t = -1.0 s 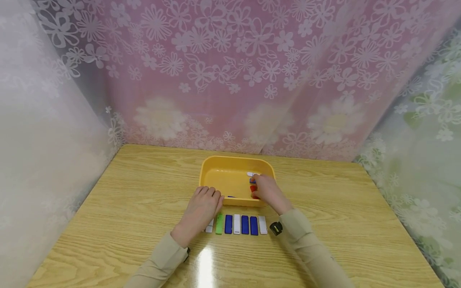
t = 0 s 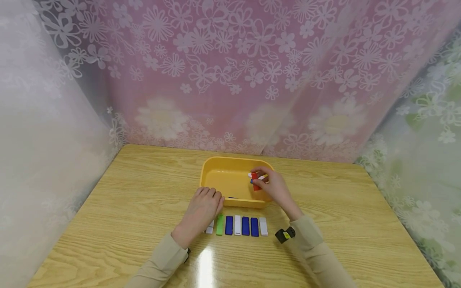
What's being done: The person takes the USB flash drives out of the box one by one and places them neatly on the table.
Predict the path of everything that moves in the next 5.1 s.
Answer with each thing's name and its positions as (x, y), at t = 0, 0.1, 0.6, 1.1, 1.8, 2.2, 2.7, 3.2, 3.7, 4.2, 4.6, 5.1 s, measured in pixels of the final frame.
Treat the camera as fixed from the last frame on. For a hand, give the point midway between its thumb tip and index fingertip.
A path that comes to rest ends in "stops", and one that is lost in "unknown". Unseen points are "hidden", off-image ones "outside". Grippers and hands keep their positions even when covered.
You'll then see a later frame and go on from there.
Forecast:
red USB flash drive: (255, 181) (258, 181) (274, 193) (276, 223) (272, 227) stops
right hand: (257, 176) (260, 177) (277, 188) (278, 217) (275, 220) (276, 207) (273, 187) (258, 181) (256, 184) (255, 184) (254, 181) (259, 176)

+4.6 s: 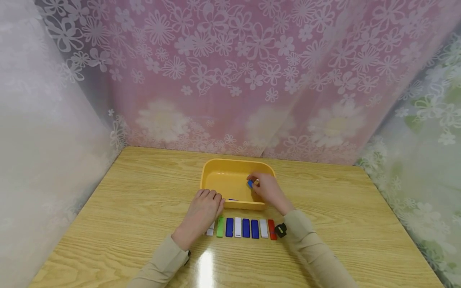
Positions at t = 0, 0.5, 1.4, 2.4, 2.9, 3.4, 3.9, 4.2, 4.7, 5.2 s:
light blue USB flash drive: (251, 185) (257, 183) (281, 222) (280, 233) stops
white rounded USB flash drive: (255, 177) (255, 177) (255, 177) (255, 177) (255, 177) (254, 178) (249, 186) (242, 194) (239, 200) (241, 195)
right hand: (254, 182) (260, 178) (284, 215) (285, 215) (279, 190) (258, 178) (251, 186) (244, 195) (242, 200) (243, 196)

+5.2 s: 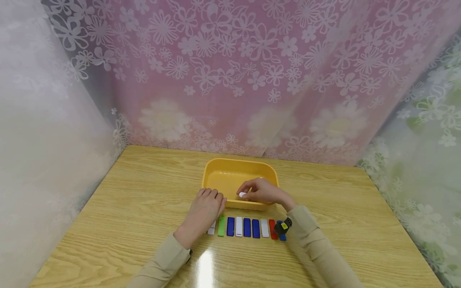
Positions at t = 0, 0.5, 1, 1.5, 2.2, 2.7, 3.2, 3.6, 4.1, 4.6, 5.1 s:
white rounded USB flash drive: (243, 194) (265, 190) (292, 218) (292, 230) stops
dark blue USB flash drive: hidden hidden hidden hidden hidden hidden hidden hidden (239, 195) (261, 185) (290, 203)
right hand: (245, 196) (267, 189) (292, 210) (292, 223) (295, 212) (275, 189) (242, 194) (240, 200) (244, 195) (261, 180) (291, 197)

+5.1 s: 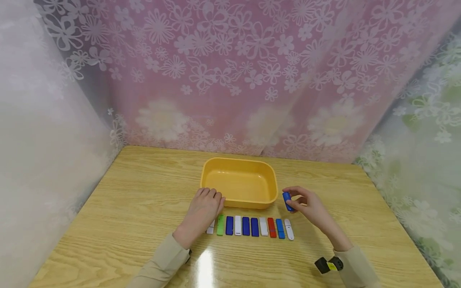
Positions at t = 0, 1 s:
dark blue USB flash drive: (288, 202) (298, 228)
right hand: (289, 195) (301, 219)

